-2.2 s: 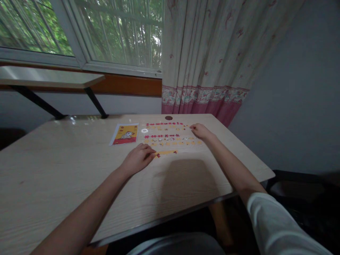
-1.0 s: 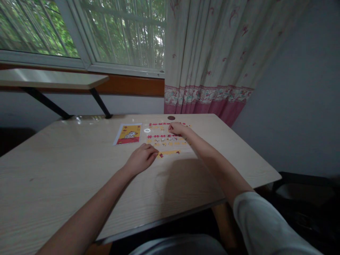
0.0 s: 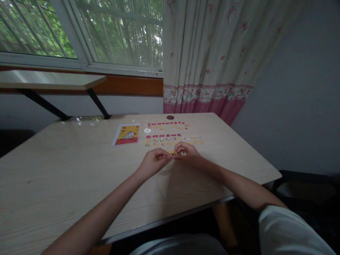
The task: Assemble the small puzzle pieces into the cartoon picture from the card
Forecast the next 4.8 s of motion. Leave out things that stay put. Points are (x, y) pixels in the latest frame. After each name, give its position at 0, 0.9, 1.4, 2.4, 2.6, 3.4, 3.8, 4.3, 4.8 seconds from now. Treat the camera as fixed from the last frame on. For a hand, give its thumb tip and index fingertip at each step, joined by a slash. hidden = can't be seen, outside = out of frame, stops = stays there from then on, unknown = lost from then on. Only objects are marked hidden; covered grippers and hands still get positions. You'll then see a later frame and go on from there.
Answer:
yellow puzzle piece with red patch: (173, 154) (179, 148) (177, 152) stops
left hand: (170, 156)/(170, 159) (155, 150)/(157, 150) (155, 151)/(156, 152) (168, 158)/(171, 155) (172, 161)/(176, 155) (165, 157)/(168, 151) (156, 154)/(158, 153) (158, 155)/(159, 154) (159, 155)/(159, 154)
right hand: (172, 158)/(175, 152) (181, 149)/(181, 146) (180, 153)/(179, 151) (182, 155)/(180, 152) (181, 155)/(180, 154) (182, 150)/(180, 150) (178, 150)/(176, 147) (177, 153)/(177, 152) (178, 152)/(177, 153)

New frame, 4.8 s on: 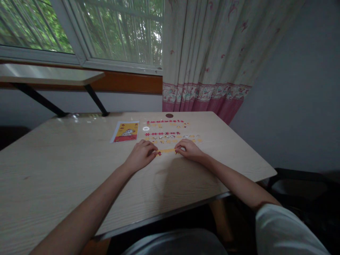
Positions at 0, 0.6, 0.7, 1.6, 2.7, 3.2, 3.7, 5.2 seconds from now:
yellow puzzle piece: (178, 127) (178, 127) (178, 127) (178, 127) (175, 148) (171, 148) (171, 148) (178, 156)
left hand: (158, 152)/(157, 152) (158, 152)/(158, 152) (157, 152)/(157, 152) (157, 152)/(157, 151) (168, 155)/(170, 157) (167, 151)/(168, 153) (169, 151)/(168, 154) (152, 152)/(154, 150)
right hand: (176, 150)/(176, 150) (177, 151)/(175, 150) (177, 151)/(175, 150) (183, 127)/(181, 127) (176, 149)/(175, 149) (175, 149)/(175, 146) (173, 152)/(173, 148) (180, 159)/(177, 155)

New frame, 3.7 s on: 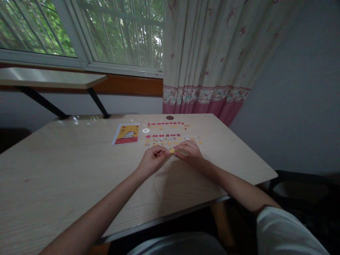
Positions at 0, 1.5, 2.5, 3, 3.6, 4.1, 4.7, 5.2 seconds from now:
yellow puzzle piece: (172, 150) (179, 158) stops
left hand: (170, 153)/(169, 156) (153, 154)/(155, 152) (155, 155)/(158, 153) stops
right hand: (173, 154)/(174, 150) (181, 161)/(178, 157) (181, 153)/(179, 152) (179, 156)/(177, 152) (179, 154)/(177, 151) stops

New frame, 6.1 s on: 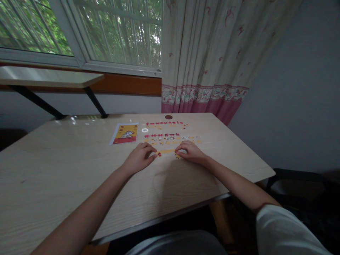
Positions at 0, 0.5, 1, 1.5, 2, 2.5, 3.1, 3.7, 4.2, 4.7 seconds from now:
yellow puzzle piece with red tip: (184, 125) (184, 125) (184, 125) (184, 125) (175, 126) (162, 152) (162, 153) (158, 159) stops
right hand: (177, 153)/(175, 152) (191, 134)/(189, 134) (186, 125)/(185, 124) (185, 126)/(185, 126) (177, 128)/(175, 126) (164, 155)/(162, 150) (165, 155)/(164, 151) (160, 161)/(160, 157) (161, 161)/(159, 159) (165, 158)/(161, 156)

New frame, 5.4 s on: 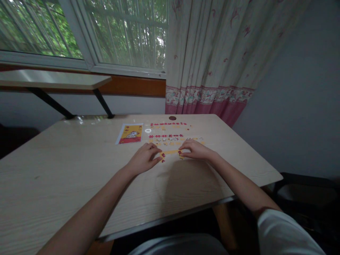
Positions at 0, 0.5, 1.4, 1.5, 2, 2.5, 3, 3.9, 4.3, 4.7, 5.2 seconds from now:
left hand: (161, 158)/(162, 152) (161, 158)/(163, 153) (160, 158)/(163, 156) (160, 158)/(163, 156) (161, 158)/(163, 156) (160, 156)/(162, 157) (158, 156)/(163, 156) (155, 158)/(162, 161) (154, 155)/(160, 154) stops
right hand: (181, 156)/(179, 152) (180, 155)/(178, 151) (179, 154)/(177, 153) (179, 154)/(177, 152) (179, 154)/(177, 152) (179, 154)/(177, 153) (179, 154)/(177, 152) (179, 155)/(177, 153) (196, 127)/(193, 126) (192, 128)/(190, 127) (190, 128)/(190, 128)

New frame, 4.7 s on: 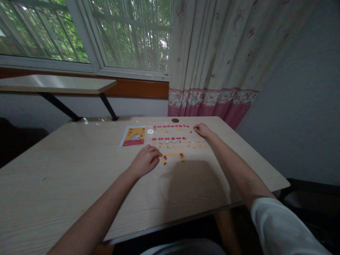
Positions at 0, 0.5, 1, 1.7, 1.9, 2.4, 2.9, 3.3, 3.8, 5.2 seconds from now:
small yellow and red puzzle piece: (193, 128) (192, 131) (170, 154) (169, 156) (167, 165) (166, 165) (166, 165) (165, 165) stops
left hand: (157, 157)/(162, 157) (159, 157)/(164, 157) (168, 155)/(168, 157) (164, 152)/(165, 154) (158, 154)/(160, 150) (162, 164)/(164, 155) (163, 164)/(164, 156) (163, 158)/(163, 155) (163, 164)/(163, 155) (158, 155)/(160, 155)
right hand: (195, 130)/(193, 129) (193, 130)/(193, 130) (172, 155)/(171, 154) (173, 156)/(173, 155) (169, 164)/(170, 164) (169, 166)/(169, 164) (169, 168)/(168, 168) (184, 155)/(181, 152) unknown

